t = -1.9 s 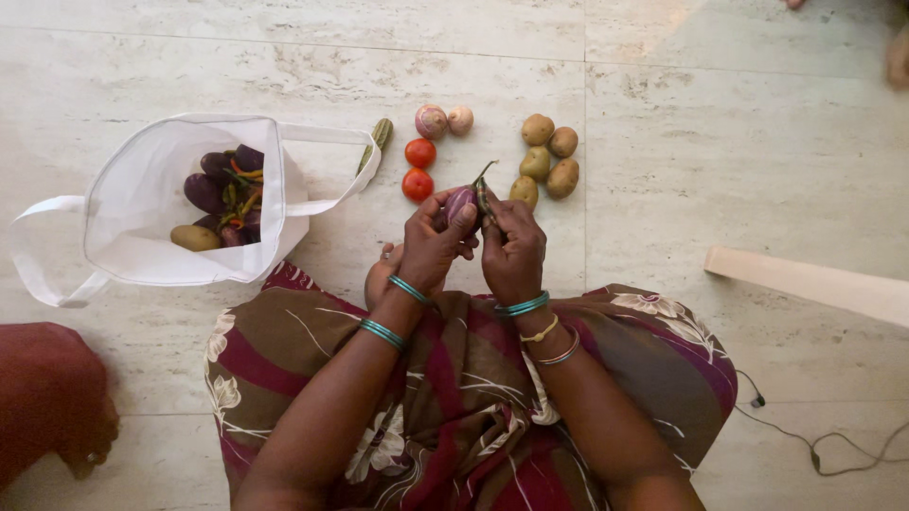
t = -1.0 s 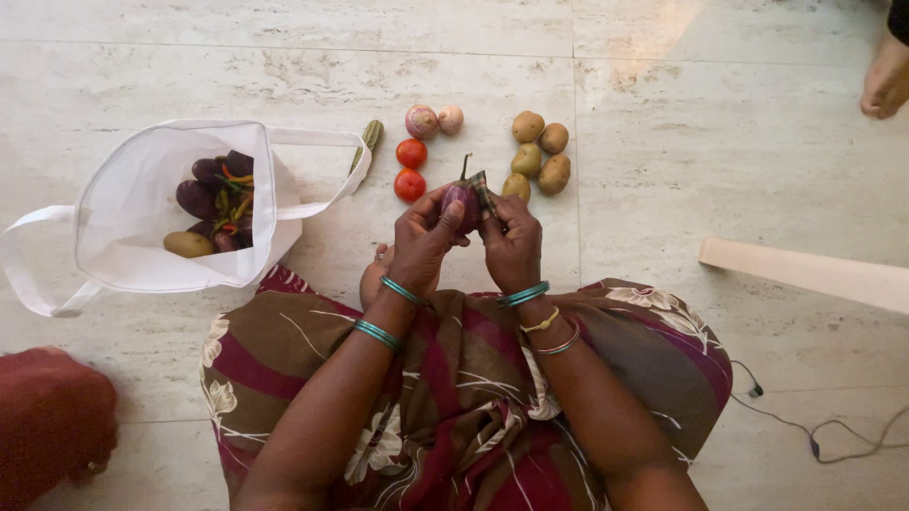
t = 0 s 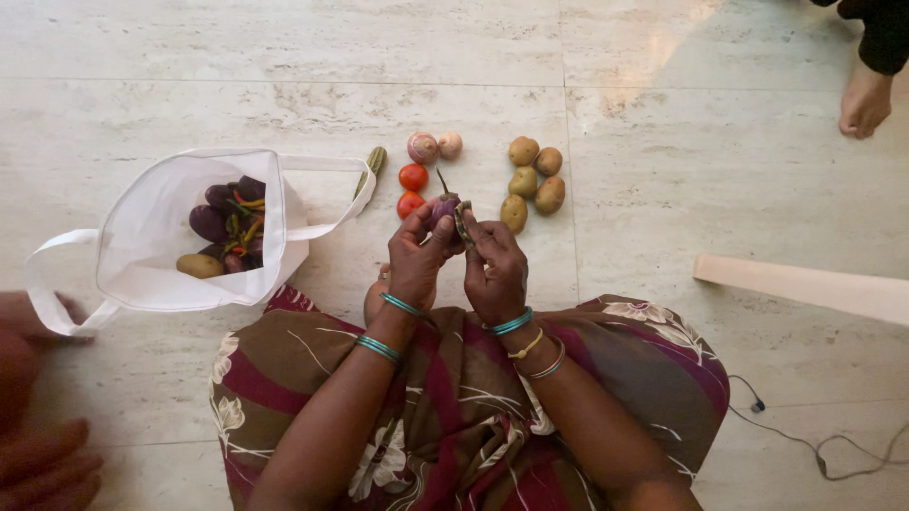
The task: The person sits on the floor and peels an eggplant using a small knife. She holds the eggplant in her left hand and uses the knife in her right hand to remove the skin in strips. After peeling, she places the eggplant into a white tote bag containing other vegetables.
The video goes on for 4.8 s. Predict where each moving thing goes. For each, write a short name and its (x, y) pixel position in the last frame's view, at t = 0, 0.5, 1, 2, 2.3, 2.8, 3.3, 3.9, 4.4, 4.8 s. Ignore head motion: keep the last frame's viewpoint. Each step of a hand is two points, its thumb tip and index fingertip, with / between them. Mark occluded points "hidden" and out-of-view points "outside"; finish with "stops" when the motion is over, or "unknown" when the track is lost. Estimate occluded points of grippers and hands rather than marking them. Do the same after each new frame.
striped purple eggplant: (446, 217) (450, 214) (456, 218) (444, 209) (465, 217) (452, 215) (442, 208) (458, 210) stops
small folded plaid cloth: (463, 221) (470, 216) (477, 211) (462, 218) (483, 203) (473, 214) (461, 210) (479, 208) stops
left hand: (446, 219)/(444, 200) (456, 223)/(449, 199) (455, 220)/(452, 198) (442, 207)/(446, 196) (453, 215)/(465, 201) (464, 221)/(462, 201) (441, 206)/(439, 193) (457, 214)/(455, 195) stops
right hand: (472, 243)/(465, 210) (477, 241)/(472, 209) (481, 231)/(475, 206) (472, 240)/(460, 208) (486, 222)/(480, 216) (481, 233)/(471, 206) (471, 235)/(459, 202) (477, 226)/(476, 226) (474, 228)/(470, 225) (478, 231)/(476, 230)

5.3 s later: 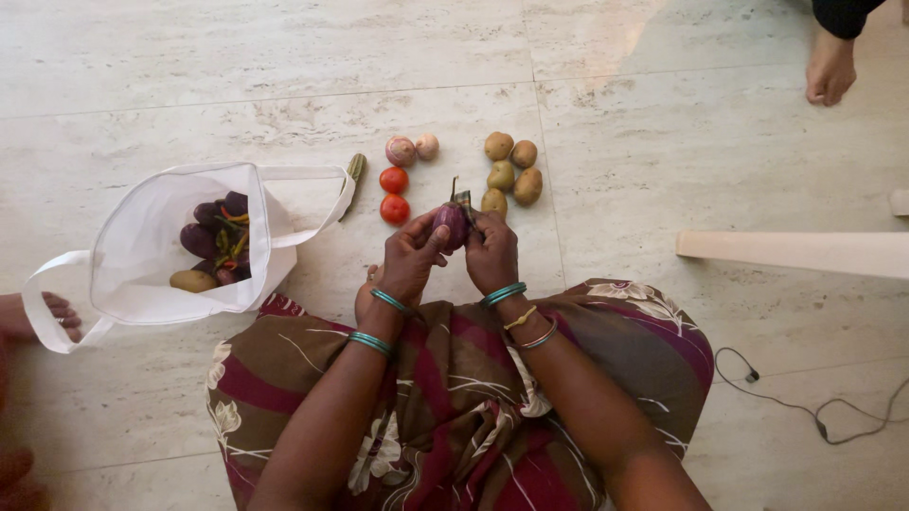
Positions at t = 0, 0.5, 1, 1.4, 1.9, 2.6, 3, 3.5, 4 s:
striped purple eggplant: (450, 224) (418, 211) (425, 217) (346, 203) (289, 175) (295, 168) (308, 170) (299, 174) (299, 174)
small folded plaid cloth: (464, 207) (439, 228) (455, 219) stops
left hand: (444, 228)/(445, 211) (420, 214)/(416, 204) (434, 224)/(426, 205) (363, 211)/(346, 203) (305, 176)/(277, 174) (319, 166)/(293, 154) (336, 192)/(308, 180) (347, 232)/(332, 241) (285, 223)/(255, 207)
right hand: (470, 227)/(461, 221) (446, 248)/(439, 242) (457, 234)/(455, 234) (460, 234)/(453, 228) (457, 234)/(450, 226) (451, 234)/(445, 229) (455, 233)/(448, 225) stops

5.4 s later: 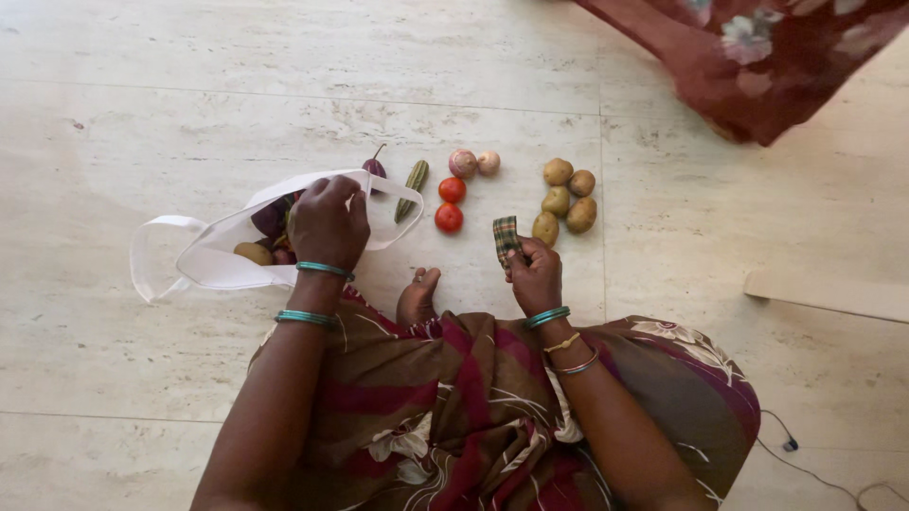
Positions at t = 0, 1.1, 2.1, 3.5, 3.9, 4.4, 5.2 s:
dark purple eggplant: (307, 192) (307, 192) (307, 192) hidden (297, 195) (297, 210) (494, 258)
white tote bag: (266, 234) (249, 226) (262, 228) stops
left hand: (360, 193)/(354, 193) (345, 241)/(322, 211) (370, 206)/(367, 196) (313, 193)/(304, 185) (311, 198)/(300, 198) (322, 208)/(287, 192) (489, 243)/(501, 241)
right hand: (509, 249)/(502, 244) (511, 248)/(504, 243) (511, 248)/(504, 243) (510, 248)/(503, 245) (510, 248)/(505, 244) (512, 247)/(505, 239) (519, 252)/(505, 222)

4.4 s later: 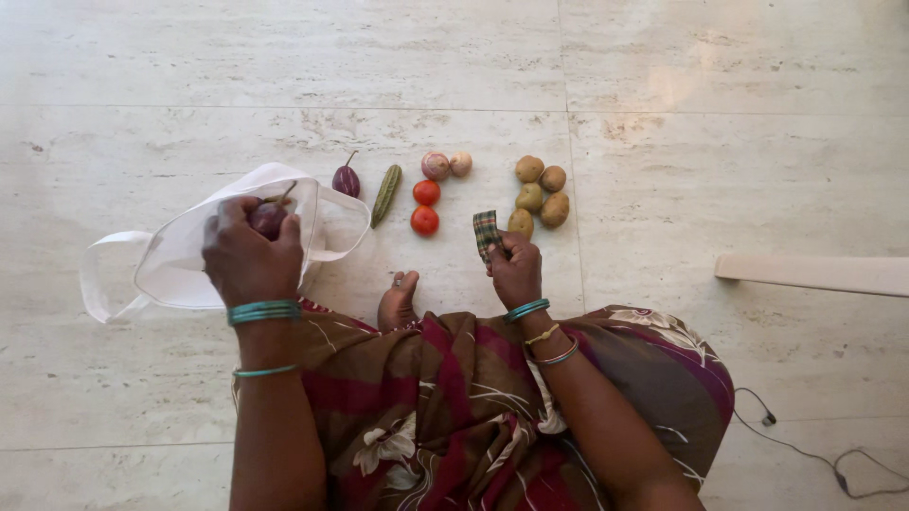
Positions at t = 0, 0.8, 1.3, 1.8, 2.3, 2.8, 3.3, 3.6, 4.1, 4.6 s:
dark purple eggplant: (268, 220) (473, 257) (466, 241) (460, 233) (476, 240) (473, 238) (453, 228) (465, 239) (466, 240) (444, 228)
small folded plaid cloth: (486, 231) (481, 237) (460, 253) (466, 234) (490, 225) (486, 219) (457, 231) (477, 225) (478, 225) (446, 240)
left hand: (294, 217)/(256, 202) (467, 242)/(479, 239) (450, 231)/(467, 229) (457, 230)/(463, 220) (466, 235)/(475, 224) (462, 230)/(474, 222) (440, 221)/(453, 218) (461, 229)/(473, 224) (450, 219)/(471, 236) (421, 215)/(441, 221)
right hand: (489, 244)/(482, 237) (495, 250)/(480, 220) (484, 267)/(464, 236) (475, 250)/(469, 224) (499, 235)/(493, 216) (495, 230)/(487, 213) (474, 250)/(461, 221) (488, 236)/(481, 215) (485, 237)/(478, 212) (465, 257)/(450, 231)

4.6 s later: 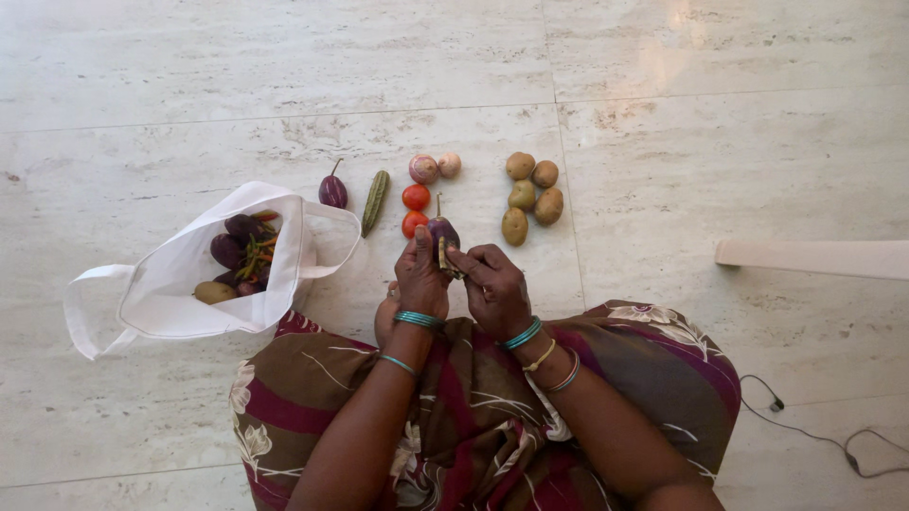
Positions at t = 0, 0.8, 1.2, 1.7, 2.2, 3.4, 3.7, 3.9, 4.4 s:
dark purple eggplant: (443, 238) (452, 244) (467, 249) (448, 241) (450, 247) (475, 256) (457, 244) stops
small folded plaid cloth: (446, 257) (458, 251) (478, 238) (458, 250) (466, 243) (483, 236) (463, 247) stops
left hand: (417, 227)/(439, 231) (435, 232)/(456, 239) (452, 237)/(470, 241) (431, 231)/(453, 236) (433, 233)/(454, 237) (465, 242)/(473, 236) (444, 234)/(456, 226) stops
right hand: (467, 273)/(449, 248) (476, 267)/(460, 240) (490, 251)/(480, 225) (477, 267)/(462, 240) (479, 259)/(469, 236) (496, 250)/(484, 223) (478, 263)/(466, 238) stops

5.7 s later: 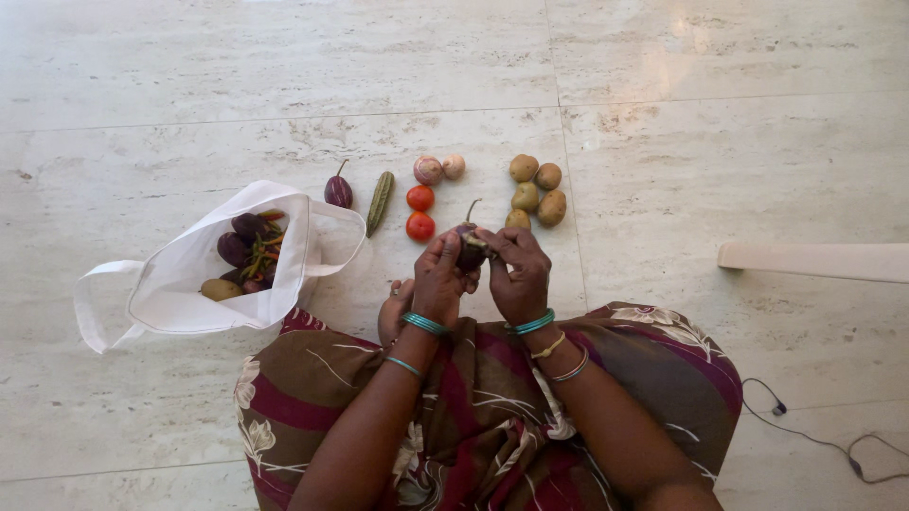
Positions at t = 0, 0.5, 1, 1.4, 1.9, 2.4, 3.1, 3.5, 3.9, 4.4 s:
dark purple eggplant: (467, 247) (475, 245) (473, 248) (462, 244) (463, 244) (474, 250) (454, 239) (469, 247) (447, 231) (456, 234)
left hand: (451, 235)/(469, 233) (455, 235)/(474, 229) (459, 237)/(474, 232) (444, 235)/(466, 229) (456, 234)/(463, 225) (460, 240)/(474, 231) (438, 233)/(450, 223) (467, 249)/(472, 232) (434, 232)/(443, 222) (443, 236)/(455, 222)
right hand: (494, 252)/(481, 226) (501, 244)/(496, 220) (490, 249)/(484, 222) (476, 262)/(472, 234) (480, 255)/(477, 228) (490, 242)/(483, 220) (481, 255)/(470, 229) (491, 246)/(483, 223) (469, 265)/(456, 238) (482, 247)/(473, 219)

